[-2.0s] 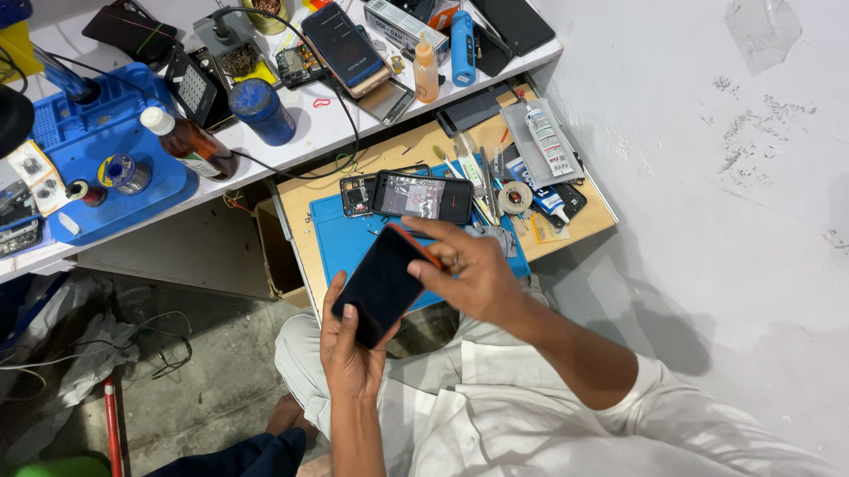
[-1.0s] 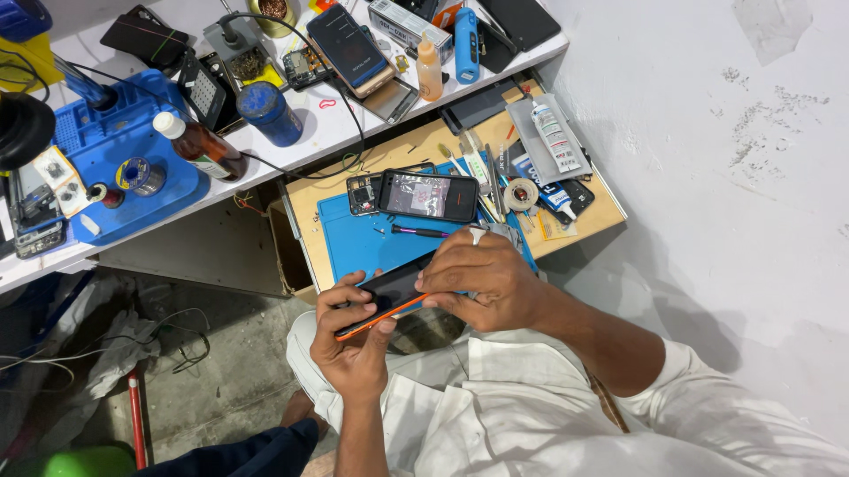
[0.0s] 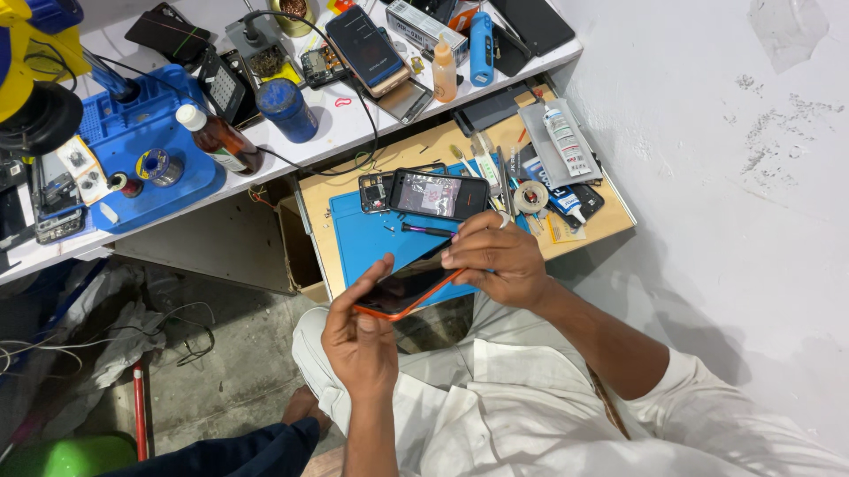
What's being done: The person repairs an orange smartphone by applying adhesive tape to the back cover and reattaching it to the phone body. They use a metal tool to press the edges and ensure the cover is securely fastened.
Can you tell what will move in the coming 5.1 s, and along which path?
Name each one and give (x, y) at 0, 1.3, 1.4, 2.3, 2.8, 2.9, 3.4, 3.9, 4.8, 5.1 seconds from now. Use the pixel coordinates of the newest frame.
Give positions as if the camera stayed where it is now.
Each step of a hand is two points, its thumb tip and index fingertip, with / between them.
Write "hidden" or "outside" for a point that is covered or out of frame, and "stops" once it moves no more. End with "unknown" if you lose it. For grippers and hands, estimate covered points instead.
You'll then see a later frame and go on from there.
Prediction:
orange smartphone: (409, 284) (396, 319) (395, 321) (404, 323) (409, 328) (410, 328) (377, 329) (381, 321) (374, 311) (372, 301)
translucent tape strip: hidden (393, 298) (393, 300) (418, 296) (407, 289) (405, 290) (439, 233) (439, 240) (444, 247) (458, 242)
left hand: (367, 321)/(370, 281) (353, 303)/(369, 286) (354, 305)/(365, 287) (382, 302)/(381, 290) (376, 305)/(385, 291) (372, 302)/(384, 290) (325, 310)/(351, 299) (334, 299)/(358, 294) (328, 284)/(348, 276) (344, 284)/(353, 269)
right hand: (453, 291)/(448, 263) (430, 338)/(422, 301) (428, 340)/(419, 303) (410, 310)/(416, 286) (415, 288)/(414, 297) (414, 290)/(413, 299) (444, 228)/(444, 222) (445, 241)/(443, 232) (447, 254)/(453, 238) (464, 247)/(465, 241)

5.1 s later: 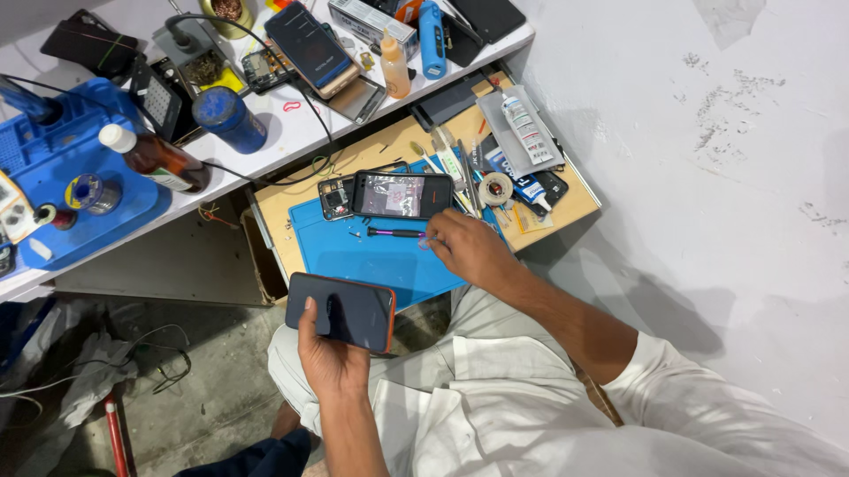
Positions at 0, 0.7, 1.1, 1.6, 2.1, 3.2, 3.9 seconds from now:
orange smartphone: (341, 313) (354, 297) (383, 286) (406, 292) (373, 281) (368, 299) (370, 300)
translucent tape strip: (424, 242) (431, 217) (462, 185) (479, 277) hidden hidden hidden
flat metal tool with white-green label: (450, 162) (450, 162) (450, 162) (450, 162) (450, 162) (450, 162) (455, 140)
left hand: (308, 300)/(318, 281) (331, 293)/(326, 274) (365, 274)/(354, 251) (390, 274)/(391, 264) (348, 273)/(347, 253) (342, 289)/(342, 275) (343, 291)/(347, 283)
right hand: (431, 247)/(432, 240) (435, 236)/(437, 221) (445, 189)/(461, 180) (457, 204)/(450, 183) (459, 185)/(468, 178) (444, 179)/(463, 178) (466, 176)/(476, 170)

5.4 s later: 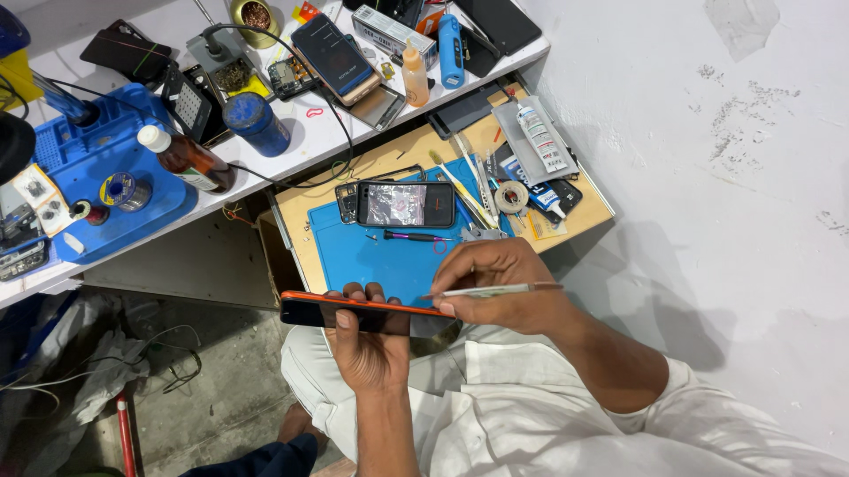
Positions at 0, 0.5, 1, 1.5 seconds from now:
flat metal tool with white-green label: (494, 290) (459, 274) (455, 283) (438, 287)
right hand: (448, 310)/(439, 290) (426, 316)/(427, 298) (426, 307)/(425, 298) (420, 304)/(416, 295)

